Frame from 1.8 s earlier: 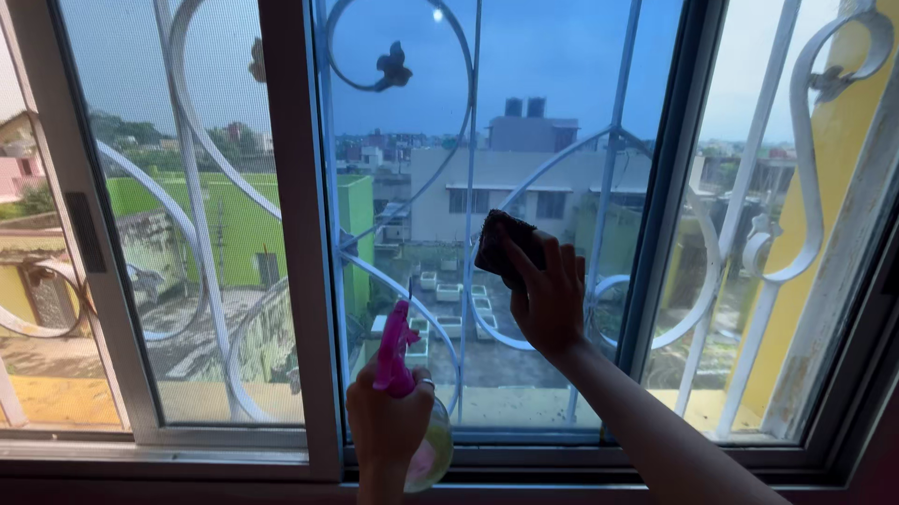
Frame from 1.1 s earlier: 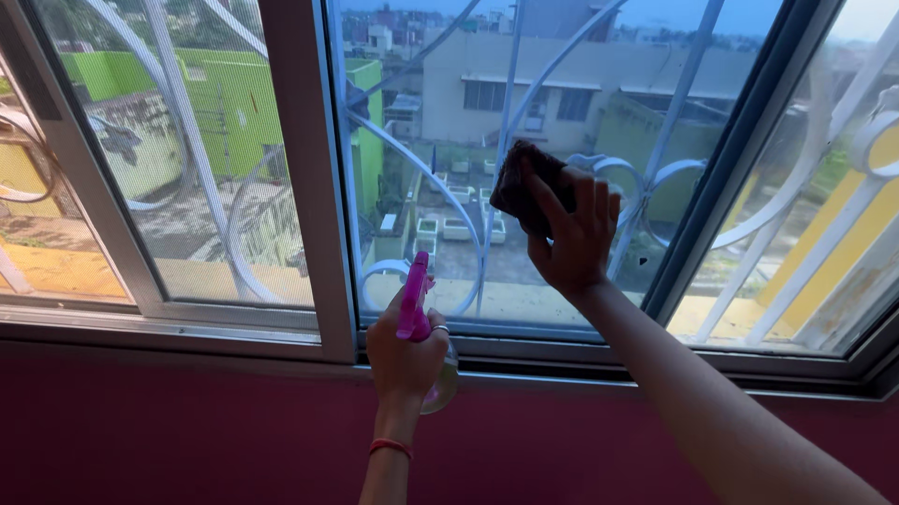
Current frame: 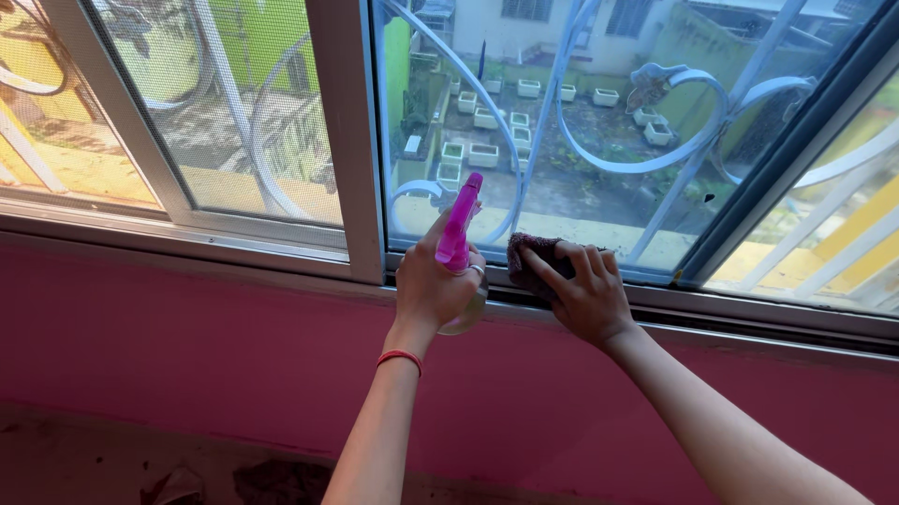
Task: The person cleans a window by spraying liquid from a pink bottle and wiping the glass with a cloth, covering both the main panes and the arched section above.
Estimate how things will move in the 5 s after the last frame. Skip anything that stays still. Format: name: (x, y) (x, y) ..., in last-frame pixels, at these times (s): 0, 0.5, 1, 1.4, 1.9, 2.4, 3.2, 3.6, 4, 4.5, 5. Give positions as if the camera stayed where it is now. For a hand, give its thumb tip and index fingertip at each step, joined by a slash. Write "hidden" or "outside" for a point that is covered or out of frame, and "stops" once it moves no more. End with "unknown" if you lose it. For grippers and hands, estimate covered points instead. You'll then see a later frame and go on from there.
spray bottle with pink trigger head: (458, 261) (458, 251) (447, 245) (439, 264) (409, 276) (415, 289) (405, 295) (399, 291) (477, 279) (612, 278) (618, 266)
dark brown folded cleaning cloth: (544, 265) (544, 260) (584, 235) (525, 224) (532, 157) (496, 109) (432, 175) (496, 245) (693, 249) (687, 262) (697, 254)
left hand: (470, 254)/(475, 200) (468, 246)/(473, 189) (461, 244)/(464, 192) (451, 257)/(453, 197) (418, 269)/(415, 214) (429, 289)/(424, 248) (416, 278)/(408, 231) (414, 277)/(405, 230) (489, 272)/(478, 213) (622, 277)/(624, 219) (627, 267)/(636, 205)
right hand: (552, 284)/(525, 251) (556, 279)/(529, 243) (591, 264)/(597, 222) (519, 252)/(536, 215) (533, 198)/(544, 150) (502, 148)/(489, 101) (451, 189)/(412, 161) (511, 270)/(480, 240) (683, 275)/(722, 232) (681, 298)/(716, 244) (688, 284)/(726, 238)

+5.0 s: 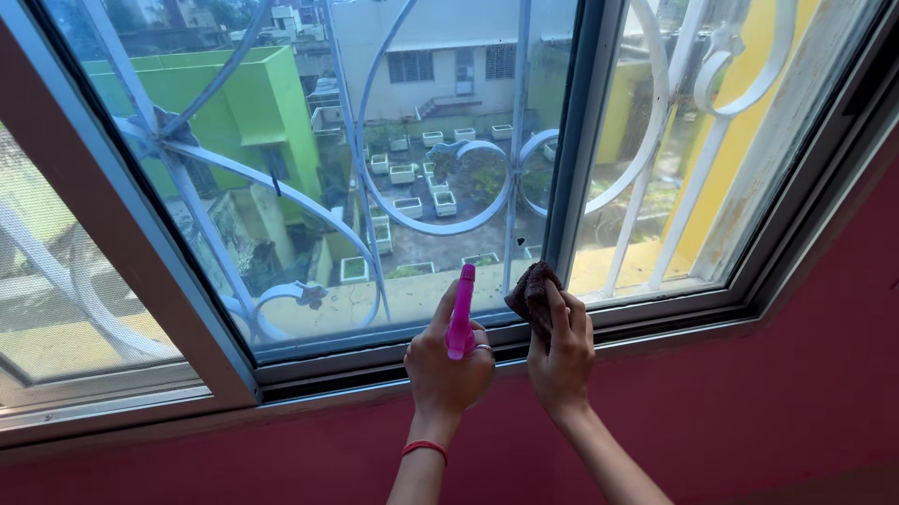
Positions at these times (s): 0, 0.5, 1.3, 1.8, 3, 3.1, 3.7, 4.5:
spray bottle with pink trigger head: (459, 331) (515, 339) (565, 335) (570, 330) (586, 337) (587, 339) (589, 337) (586, 326)
dark brown folded cleaning cloth: (535, 297) (543, 313) (689, 274) (682, 221) (692, 232) (701, 214) (689, 216) (636, 249)
left hand: (468, 329)/(459, 272) (521, 333)/(498, 283) (576, 326)/(548, 279) (579, 318)/(552, 275) (594, 319)/(579, 281) (594, 322)/(580, 282) (598, 323)/(581, 280) (597, 315)/(578, 270)
right hand: (539, 325)/(549, 280) (543, 333)/(556, 292) (674, 295)/(703, 260) (681, 250)/(691, 210) (695, 265)/(697, 220) (701, 247)/(708, 200) (688, 244)/(702, 208) (646, 275)/(647, 231)

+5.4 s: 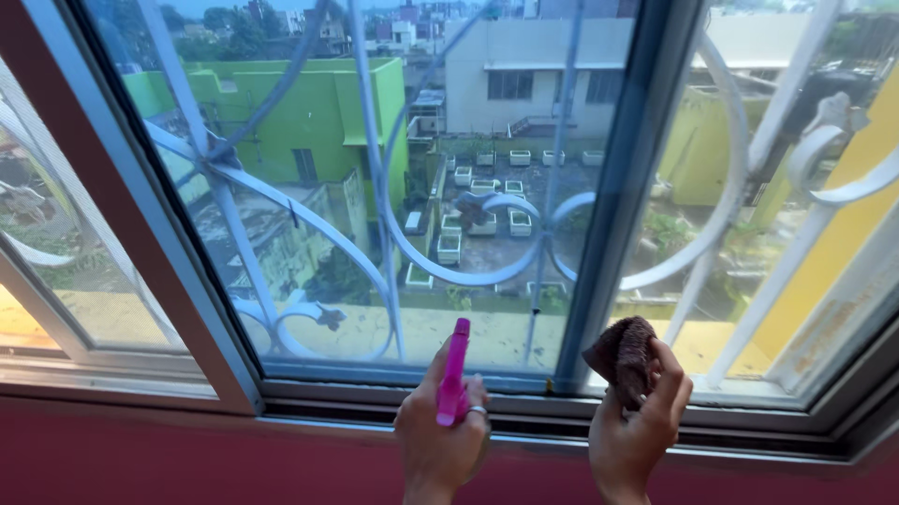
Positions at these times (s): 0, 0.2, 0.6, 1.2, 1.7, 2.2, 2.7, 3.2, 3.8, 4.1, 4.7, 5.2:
spray bottle with pink trigger head: (454, 396) (401, 391) (304, 393) (272, 411) (329, 417) (442, 415) (538, 414) (676, 445) (744, 418) (809, 370) outside outside
dark brown folded cleaning cloth: (622, 359) (594, 347) (421, 350) (337, 362) (470, 384) (594, 382) (742, 365) (893, 395) (893, 443) outside outside outside
left hand: (476, 383)/(453, 326) (426, 369)/(408, 325) (336, 369)/(319, 325) (306, 389)/(285, 343) (352, 377)/(339, 338) (464, 380)/(447, 365) (559, 378)/(534, 352) (697, 403)/(681, 363) (807, 418)/(756, 341) (870, 375)/(835, 290) outside outside
right hand: (618, 380)/(653, 342) (589, 367)/(626, 335) (426, 378)/(443, 331) (356, 396)/(344, 338) (491, 414)/(482, 354) (606, 413)/(616, 354) (746, 389)/(778, 338) (875, 393)/outside (876, 427)/(886, 413) outside outside outside

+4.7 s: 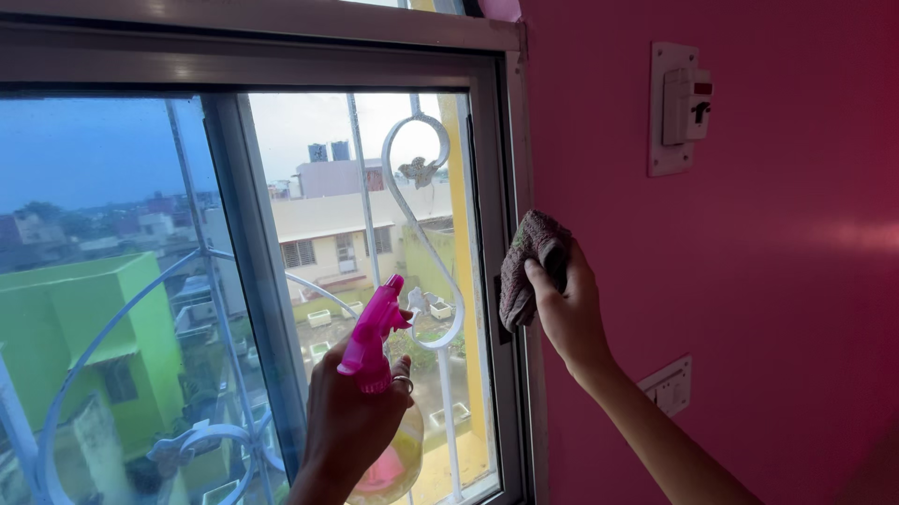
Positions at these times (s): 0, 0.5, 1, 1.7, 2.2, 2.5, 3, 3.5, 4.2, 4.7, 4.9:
spray bottle with pink trigger head: (378, 393) (330, 316) (286, 302) (161, 251) (116, 241) (129, 279) (230, 286) (305, 288) (307, 353) (280, 369) (281, 372)
dark brown folded cleaning cloth: (532, 267) (523, 193) (426, 157) (348, 181) (293, 123) (286, 324) (393, 152) (421, 116) (428, 241) (419, 268) (414, 286)
left hand: (408, 366)/(403, 311) (362, 309)/(363, 276) (313, 311)/(308, 245) (219, 273)/(188, 169) (159, 235)/(131, 129) (168, 255)/(144, 178) (266, 262)/(249, 157) (337, 249)/(324, 207) (337, 309)/(327, 214) (315, 323)/(302, 297) (315, 328)/(304, 298)
right hand: (531, 261)/(537, 244) (519, 183)/(529, 167) (442, 180)/(439, 146) (367, 213)/(350, 165) (329, 153)/(272, 82) (308, 320)/(247, 316) (419, 170)/(404, 125) (448, 142)/(411, 94) (458, 246)/(427, 228) (446, 270)/(417, 256) (434, 293)/(407, 278)

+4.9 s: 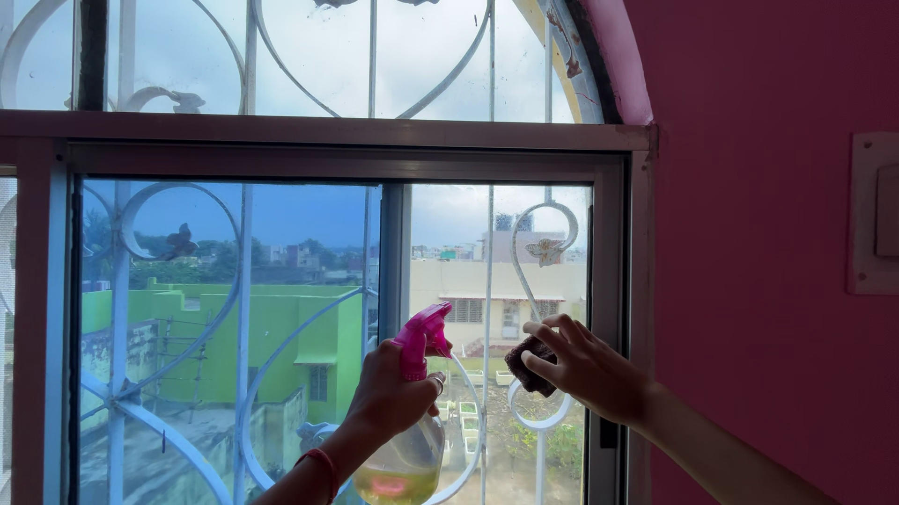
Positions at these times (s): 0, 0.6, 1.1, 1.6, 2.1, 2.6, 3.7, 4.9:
spray bottle with pink trigger head: (407, 404) (417, 409) (419, 409) (414, 444) (399, 478) (348, 484) outside outside
dark brown folded cleaning cloth: (534, 365) (549, 334) (523, 402) (526, 353) (501, 494) (466, 361) (433, 496) outside
left hand: (437, 377)/(437, 352) (447, 381)/(449, 355) (448, 382)/(447, 361) (437, 419)/(437, 394) (418, 463)/(419, 448) (372, 459)/(383, 419) (379, 481)/(385, 447) outside
right hand: (553, 376)/(527, 355) (570, 350)/(543, 320) (540, 409)/(507, 397) (555, 357)/(520, 335) (520, 497)/(490, 482) (491, 373)/(461, 345) outside/(418, 482) outside

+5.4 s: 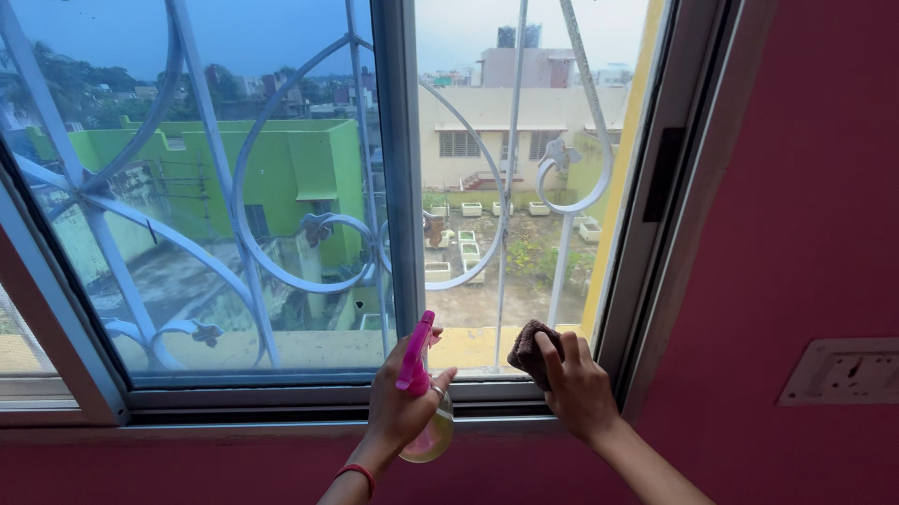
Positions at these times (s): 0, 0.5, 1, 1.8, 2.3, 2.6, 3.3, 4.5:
spray bottle with pink trigger head: (420, 389) (418, 402) (305, 396) (148, 389) (124, 399) (122, 400) (180, 364) (45, 74)
dark brown folded cleaning cloth: (535, 352) (500, 354) (442, 350) (303, 352) (299, 373) (307, 382) (320, 343) outside
left hand: (447, 370)/(432, 326) (430, 399)/(423, 346) (317, 388)/(311, 335) (158, 392)/(163, 333) (136, 413)/(143, 349) (134, 407)/(137, 345) (196, 372)/(195, 314) (47, 119)/outside
right hand: (551, 383)/(541, 334) (497, 377)/(520, 339) (437, 377)/(456, 331) (301, 381)/(315, 331) (297, 388)/(313, 349) (304, 388)/(328, 349) (312, 336)/(355, 310) (240, 32)/outside

